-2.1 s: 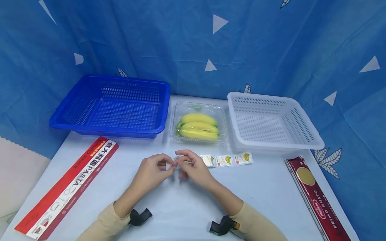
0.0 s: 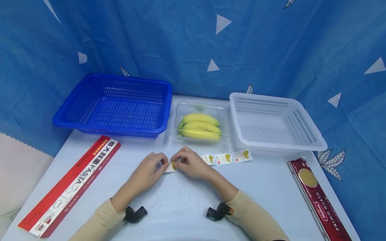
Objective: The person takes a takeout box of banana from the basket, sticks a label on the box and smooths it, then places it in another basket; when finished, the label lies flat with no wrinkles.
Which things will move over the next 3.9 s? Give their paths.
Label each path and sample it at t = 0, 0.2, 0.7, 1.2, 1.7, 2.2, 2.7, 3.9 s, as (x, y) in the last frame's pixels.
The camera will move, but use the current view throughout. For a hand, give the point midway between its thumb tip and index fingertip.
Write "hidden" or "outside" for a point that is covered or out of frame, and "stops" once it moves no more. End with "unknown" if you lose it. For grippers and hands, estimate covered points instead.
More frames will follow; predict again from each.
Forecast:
single banana sticker label: (171, 167) (171, 167) (170, 169) (170, 165) (171, 164) (169, 166) (176, 158) (193, 139)
backing strip of banana labels: (207, 159) (207, 159) (207, 159) (206, 159) (208, 163) (206, 169) stops
left hand: (167, 167) (167, 165) (167, 171) (166, 170) (167, 167) (166, 169) (173, 162) (192, 141)
right hand: (172, 164) (172, 164) (171, 164) (171, 163) (172, 161) (172, 162) (180, 155) (198, 135)

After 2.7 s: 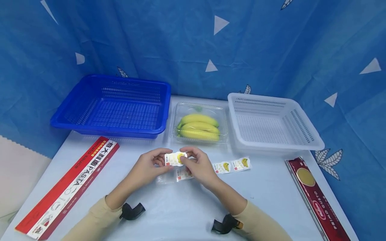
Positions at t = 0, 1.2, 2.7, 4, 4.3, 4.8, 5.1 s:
single banana sticker label: (176, 159) (192, 139) (202, 118) stops
left hand: (172, 162) (191, 141) (201, 119) stops
right hand: (179, 156) (197, 135) (204, 118) stops

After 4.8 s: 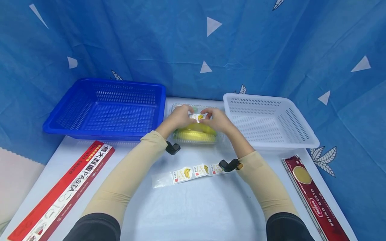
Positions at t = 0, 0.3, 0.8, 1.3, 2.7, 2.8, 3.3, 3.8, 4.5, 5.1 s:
left hand: (194, 116) (194, 118) (193, 117) (192, 118) (189, 120) (189, 120) (192, 120) (187, 130) (179, 130) (176, 124)
right hand: (200, 117) (200, 118) (200, 118) (199, 116) (202, 120) (202, 120) (203, 117) (228, 123) (292, 134) (307, 141)

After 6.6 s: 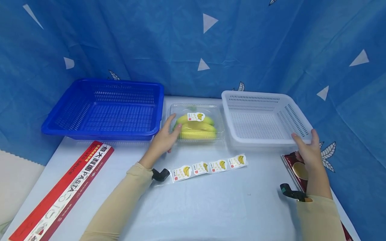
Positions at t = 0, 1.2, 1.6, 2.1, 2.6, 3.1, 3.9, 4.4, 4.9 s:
clear plastic box of bananas: (196, 125) (196, 124) (197, 126) (198, 131) (195, 136) (195, 138) (189, 132) (203, 122) (220, 113)
single banana sticker label: (196, 116) (196, 116) (196, 118) (197, 123) (197, 128) (199, 132) (194, 127) (204, 114) (221, 103)
left hand: (178, 118) (179, 116) (178, 119) (179, 125) (178, 130) (180, 133) (172, 131) (177, 119) (195, 106)

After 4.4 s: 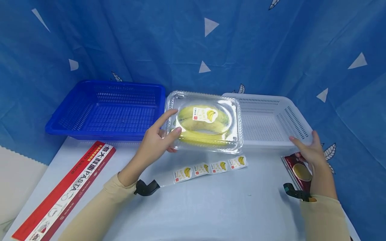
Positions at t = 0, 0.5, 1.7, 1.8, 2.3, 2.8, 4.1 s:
clear plastic box of bananas: (203, 123) (220, 114) (247, 107) (249, 107) (256, 114) (257, 116) (259, 121)
single banana sticker label: (204, 115) (221, 105) (250, 99) (252, 100) (261, 104) (262, 107) (262, 113)
left hand: (178, 120) (195, 107) (235, 97) (237, 97) (249, 100) (253, 102) (256, 109)

